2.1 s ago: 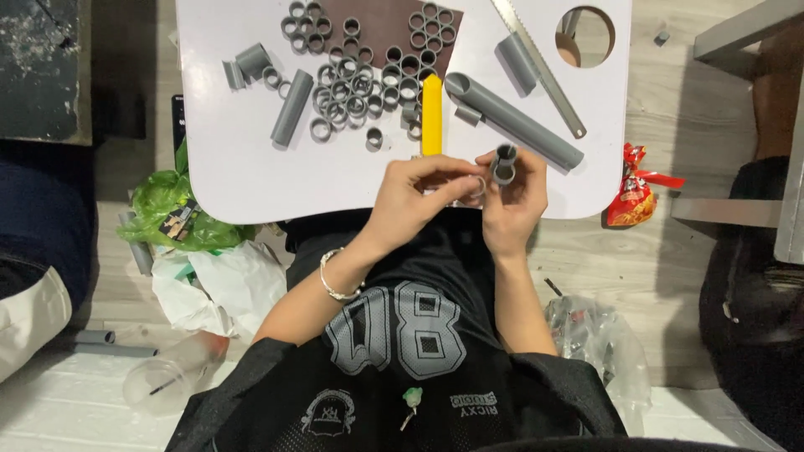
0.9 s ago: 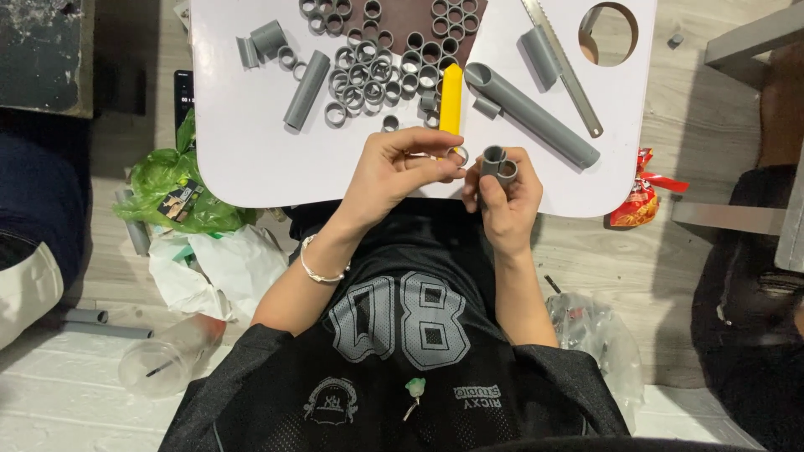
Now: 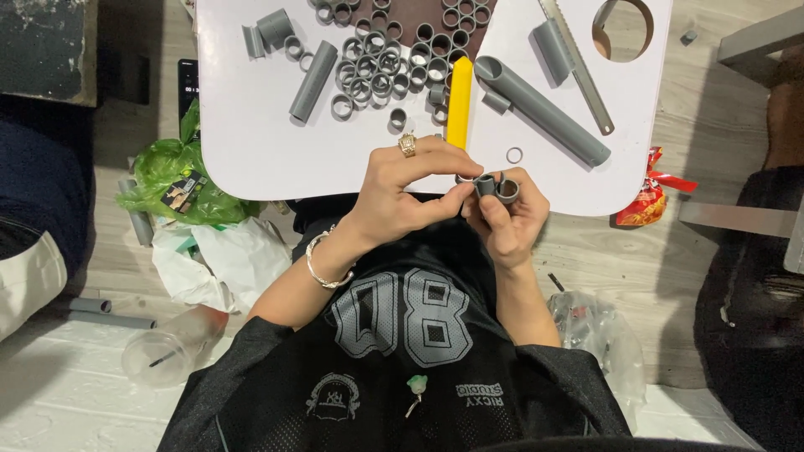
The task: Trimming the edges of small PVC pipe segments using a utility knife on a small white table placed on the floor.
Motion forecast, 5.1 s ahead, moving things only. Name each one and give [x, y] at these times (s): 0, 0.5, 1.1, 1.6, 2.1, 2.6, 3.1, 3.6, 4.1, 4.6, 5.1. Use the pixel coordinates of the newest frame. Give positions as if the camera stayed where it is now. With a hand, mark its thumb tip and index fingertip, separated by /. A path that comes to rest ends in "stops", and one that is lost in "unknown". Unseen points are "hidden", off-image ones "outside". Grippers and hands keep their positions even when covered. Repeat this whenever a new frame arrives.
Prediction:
slotted gray PVC pipe: [485, 188] [484, 184] [480, 184] [473, 186] [444, 177] [440, 186] [431, 172] [431, 164] [446, 156] [453, 158] [451, 131]
gray PVC ring: [507, 190] [504, 189] [500, 192] [490, 180] [469, 163] [461, 164] hidden hidden hidden hidden hidden
gray PVC ring: [465, 180] [463, 178] [459, 178] [456, 183] [438, 155] [424, 165] hidden hidden hidden hidden hidden
left hand: [471, 186]/[478, 170] [468, 185]/[474, 169] [463, 192]/[471, 168] [461, 201]/[460, 174] [446, 165]/[438, 143] [437, 199]/[431, 153] [432, 228]/[418, 139] [421, 225]/[411, 138] [425, 226]/[426, 148] [432, 227]/[436, 149] [433, 179]/[426, 113]
right hand: [487, 191]/[481, 188] [483, 186]/[478, 188] [480, 188]/[474, 190] [532, 182]/[491, 150] [440, 223]/[480, 132] [440, 194]/[459, 153] [446, 212]/[460, 140] [444, 206]/[457, 129] [459, 188]/[470, 119] [464, 200]/[479, 122] [442, 189]/[472, 123]

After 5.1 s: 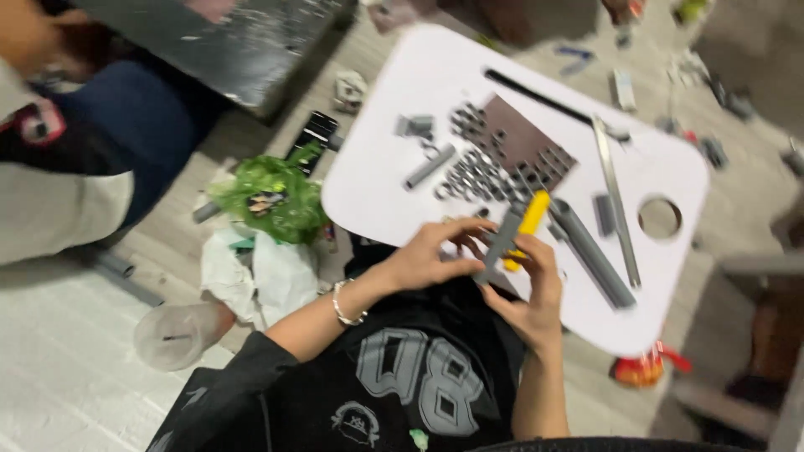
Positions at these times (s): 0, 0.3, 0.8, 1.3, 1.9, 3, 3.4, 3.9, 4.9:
slotted gray PVC pipe: [501, 240] [487, 237] [489, 252] [476, 267] [453, 216] [451, 210] [451, 221] [446, 205] [445, 213]
gray PVC ring: hidden [501, 236] [503, 249] [489, 263] [466, 222] hidden hidden hidden hidden
gray PVC ring: hidden [478, 226] [485, 241] [472, 256] [439, 215] hidden hidden hidden hidden
thin gray PVC ring: [512, 230] [512, 230] [512, 230] [512, 230] [512, 230] [487, 224] stops
left hand: [481, 271]/[490, 221] [479, 248]/[485, 216] [481, 286]/[492, 230] [462, 302]/[475, 249] [451, 229]/[457, 199] [454, 221]/[454, 198] [454, 224]/[453, 207] [452, 218]/[446, 195] [449, 226]/[451, 202]
right hand: [476, 282]/[517, 240] [468, 274]/[510, 228] [470, 287]/[507, 238] [464, 300]/[493, 255] [483, 249]/[504, 219] [487, 237]/[486, 226] [488, 238]/[487, 227] [489, 230]/[491, 218] [453, 176]/[453, 162]

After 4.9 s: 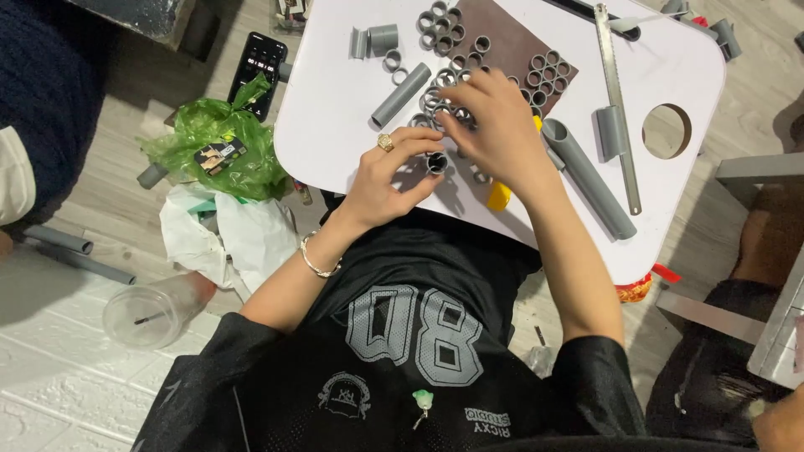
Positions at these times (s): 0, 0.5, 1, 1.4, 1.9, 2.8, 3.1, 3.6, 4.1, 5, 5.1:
slotted gray PVC pipe: [435, 163] [433, 169] [414, 157] [416, 164] [416, 149] [431, 176] [433, 180] [439, 181] [437, 190] [443, 181] [446, 179]
gray PVC ring: [392, 59] [394, 55] [444, 98] [435, 162] [444, 177] [458, 174] stops
left hand: [439, 178]/[441, 149] [438, 187]/[436, 160] [411, 147]/[418, 138] [412, 139]/[419, 142] [420, 153]/[425, 132] [419, 177]/[424, 166] [423, 179]/[426, 164] [429, 182]/[424, 193] [423, 181]/[423, 196] [428, 173]/[429, 169] [436, 183]/[433, 155]
right hand: [442, 116]/[442, 98] [401, 69]/[400, 54] [443, 110]/[445, 88] [440, 164]/[433, 152] [438, 178]/[439, 160] [448, 176]/[438, 191] [453, 173]/[438, 189] [453, 175]/[437, 193] [454, 177]/[437, 191] [503, 173]/[506, 171] [505, 175]/[506, 173]

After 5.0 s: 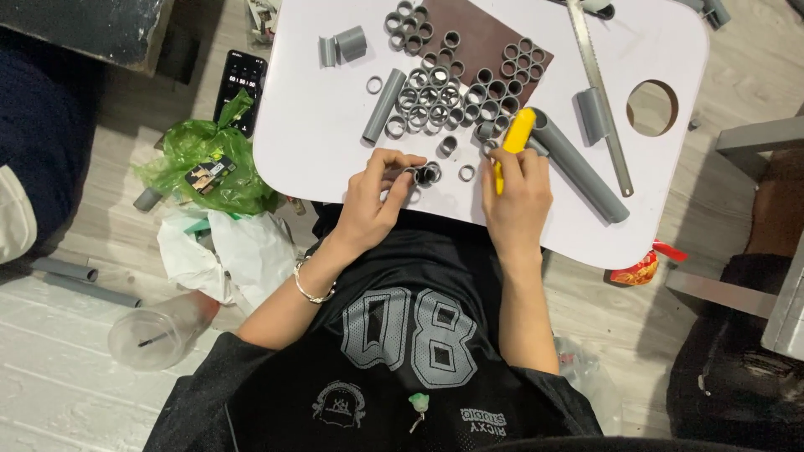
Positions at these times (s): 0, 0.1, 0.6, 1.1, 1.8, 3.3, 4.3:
slotted gray PVC pipe: [425, 176] [427, 174] [413, 171] [426, 178] [427, 190] [434, 166] [449, 178]
small gray PVC segment: [490, 148] [492, 155] [483, 165] [467, 190] [446, 183] hidden hidden
left hand: [408, 170]/[411, 165] [416, 179]/[413, 151] [419, 183]/[420, 157] [431, 193]/[435, 163] [431, 196]/[441, 165] [435, 186]/[437, 150] [453, 205]/[453, 168]
right hand: [488, 162]/[492, 160] [492, 164]/[492, 162] [482, 167]/[486, 162] [462, 195]/[466, 190] [446, 190]/[446, 171] [437, 178]/[444, 159] [472, 176]/[464, 174]

